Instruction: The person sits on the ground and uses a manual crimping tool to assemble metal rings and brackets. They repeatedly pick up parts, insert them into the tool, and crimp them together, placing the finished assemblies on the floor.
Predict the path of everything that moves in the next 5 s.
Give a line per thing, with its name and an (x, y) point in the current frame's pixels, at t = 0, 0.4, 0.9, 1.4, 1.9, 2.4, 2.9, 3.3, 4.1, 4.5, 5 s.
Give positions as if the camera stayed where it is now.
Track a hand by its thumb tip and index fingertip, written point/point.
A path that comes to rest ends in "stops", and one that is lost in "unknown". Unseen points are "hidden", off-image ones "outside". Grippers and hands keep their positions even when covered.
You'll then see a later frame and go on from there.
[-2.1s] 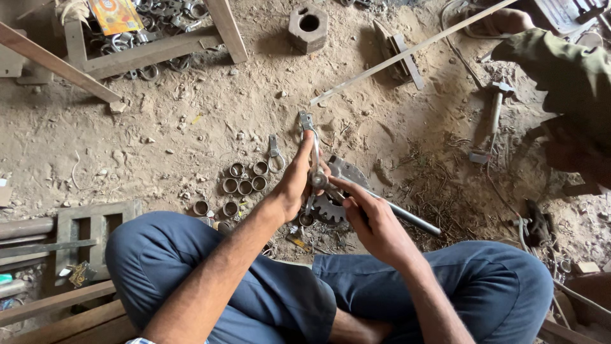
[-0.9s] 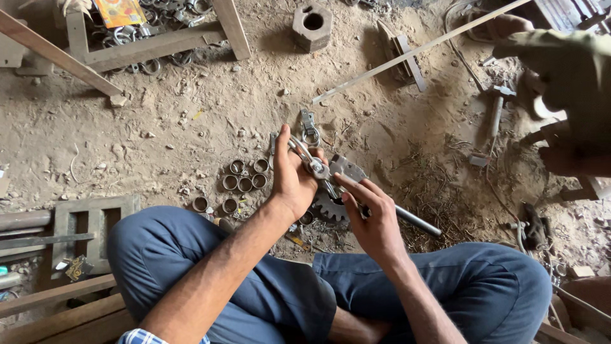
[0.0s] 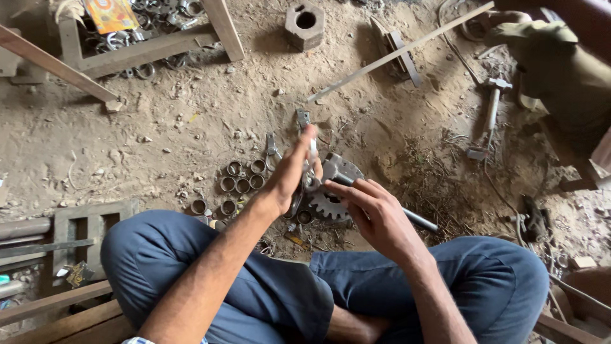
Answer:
steel ring with bolted bracket: (310, 176) (302, 167) (307, 190) (310, 175) (319, 174) (314, 166) (307, 163) (306, 173) (316, 198) (308, 173) (313, 197)
small steel wrench: (327, 182) (324, 181) (327, 184) (330, 186) (330, 186) (331, 187) (349, 187) (343, 184) (336, 199) (340, 181) (344, 195)
left hand: (305, 132)/(317, 162) (264, 133)/(297, 154) (322, 146)/(315, 176) (296, 130)/(311, 159) (311, 139)/(325, 157) (298, 133)/(310, 147) (306, 137)/(309, 146) (310, 141)/(322, 147) (335, 162)/(350, 178) (298, 127)/(316, 133) (327, 153)/(341, 161)
right hand: (346, 206)/(327, 182) (332, 198)/(323, 174) (343, 220)/(315, 191) (348, 206)/(328, 177) (353, 200)/(336, 174) (329, 197)/(331, 177) (354, 195)/(354, 180) (350, 192)/(350, 184) (346, 211)/(334, 197) (342, 190)/(340, 175) (351, 209)/(343, 196)

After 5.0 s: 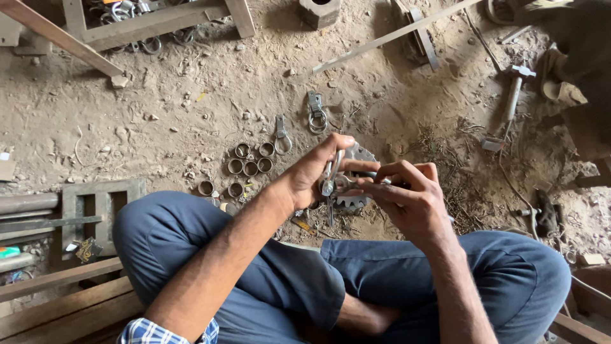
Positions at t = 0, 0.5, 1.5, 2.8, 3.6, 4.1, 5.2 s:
steel ring with bolted bracket: (328, 183) (332, 189) (324, 161) (321, 169) (318, 165) (324, 185) (325, 178)
small steel wrench: (361, 183) (358, 189) (353, 182) (352, 185) (355, 178) hidden (346, 188)
left hand: (346, 138)/(358, 148) (358, 150)/(369, 164) (303, 114)/(316, 128) (304, 122)/(315, 137) (319, 117)/(322, 144) (353, 146)/(360, 164) (331, 128)/(344, 147)
right hand: (367, 197)/(360, 183) (366, 202)/(360, 194) (346, 183)/(354, 170) (343, 190)/(355, 182) (352, 187)/(351, 174) (366, 196)/(358, 179) (346, 196)/(348, 185)

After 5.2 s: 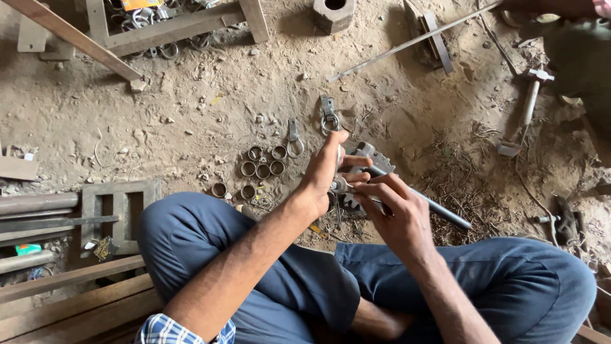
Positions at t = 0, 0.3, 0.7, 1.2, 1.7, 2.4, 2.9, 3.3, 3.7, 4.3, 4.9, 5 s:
steel ring with bolted bracket: (336, 182) (342, 185) (340, 186) (336, 177) (342, 175) (363, 169) (340, 161) (297, 117) (313, 108) (306, 127) (371, 162) (368, 155)
small steel wrench: (357, 192) (358, 193) (359, 193) (360, 194) (366, 192) (384, 191) (401, 187) (362, 184) hidden hidden (362, 196) (362, 196)
left hand: (343, 132)/(356, 152) (350, 140)/(367, 150) (352, 142)/(368, 153) (322, 127)/(339, 139) (327, 129)/(345, 137) (329, 136)/(356, 130) (321, 134)/(341, 145) (303, 113)/(290, 108) (326, 124)/(310, 102) (310, 125)/(309, 115) (359, 166)/(363, 148) (355, 157)/(360, 141)
right hand: (357, 200)/(360, 189) (365, 202)/(367, 191) (364, 204)/(366, 192) (352, 197)/(356, 186) (360, 193)/(368, 183) (377, 186)/(385, 178) (395, 174)/(395, 162) (365, 191)/(362, 181) (362, 206)/(354, 187) (350, 202)/(349, 189) (403, 169)/(397, 155) (392, 176)/(394, 155)

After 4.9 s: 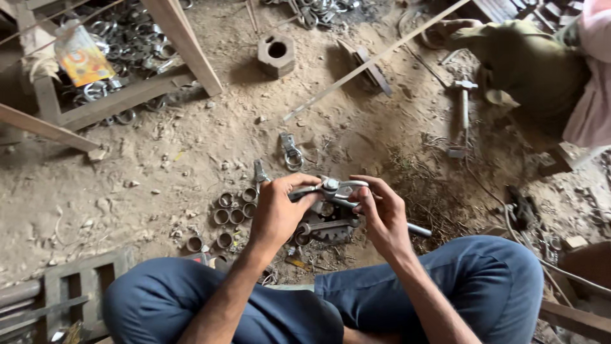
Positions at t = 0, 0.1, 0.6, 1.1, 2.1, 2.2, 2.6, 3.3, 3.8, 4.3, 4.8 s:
steel ring with bolted bracket: (330, 189) (326, 183) (337, 181) (364, 214) (339, 187) (336, 185) (340, 195) (342, 187) (367, 233) (321, 176) (330, 171)
left hand: (320, 196)/(320, 178) (314, 189)/(316, 172) (324, 189)/(330, 174) (339, 224)/(348, 216) (322, 191)/(324, 180) (321, 187)/(323, 175) (333, 199)/(334, 183) (325, 191)/(325, 178) (347, 220)/(358, 223) (302, 170)/(302, 163) (311, 175)/(308, 161)
right hand: (361, 190)/(353, 178) (353, 199)/(351, 178) (373, 188)/(373, 170) (365, 193)/(367, 183) (338, 233)/(350, 172) (337, 228)/(348, 173) (318, 234)/(351, 170) (359, 222)/(357, 177) (360, 206)/(345, 192) (350, 202)/(345, 182) (360, 195)/(357, 177)

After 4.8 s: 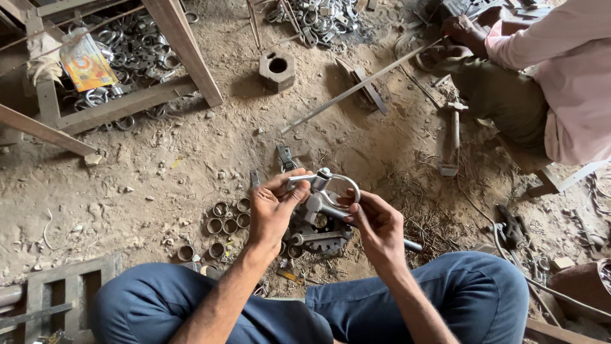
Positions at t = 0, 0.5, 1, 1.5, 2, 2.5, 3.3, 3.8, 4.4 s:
steel ring with bolted bracket: (324, 183) (324, 182) (320, 182) (324, 181) (354, 231) (326, 187) (317, 200) (302, 187) (257, 166)
left hand: (305, 185)/(303, 171) (313, 186)/(307, 170) (303, 182)/(304, 172) (299, 182)/(301, 170) (335, 217)/(342, 212) (318, 178)/(321, 178) (306, 172)/(305, 177) (301, 174)/(287, 154) (260, 166)/(253, 153)
right hand: (352, 207)/(349, 190) (339, 215)/(337, 197) (340, 212)/(338, 196) (346, 206)/(344, 187) (338, 217)/(340, 195) (333, 213)/(331, 220) (328, 226)/(322, 219) (334, 224)/(332, 208) (296, 208)/(306, 180)

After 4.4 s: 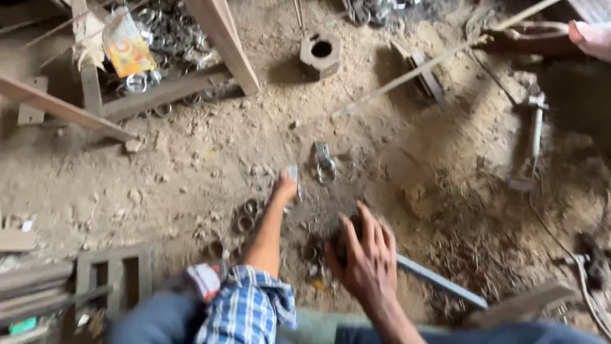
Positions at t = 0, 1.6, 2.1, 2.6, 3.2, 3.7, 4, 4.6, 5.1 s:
steel ring with bolted bracket: (292, 178) (335, 207) stops
steel ring with bolted bracket: hidden hidden hidden hidden hidden (246, 149) (268, 205) (335, 251) (458, 319)
right hand: (331, 246)/(346, 215) (421, 243)/(425, 236) (428, 285)/(430, 276) (421, 305)/(423, 297) (414, 305)/(413, 294) (385, 266)/(386, 246) (372, 279)/(388, 244) (429, 332)/(416, 297) outside/(442, 332)

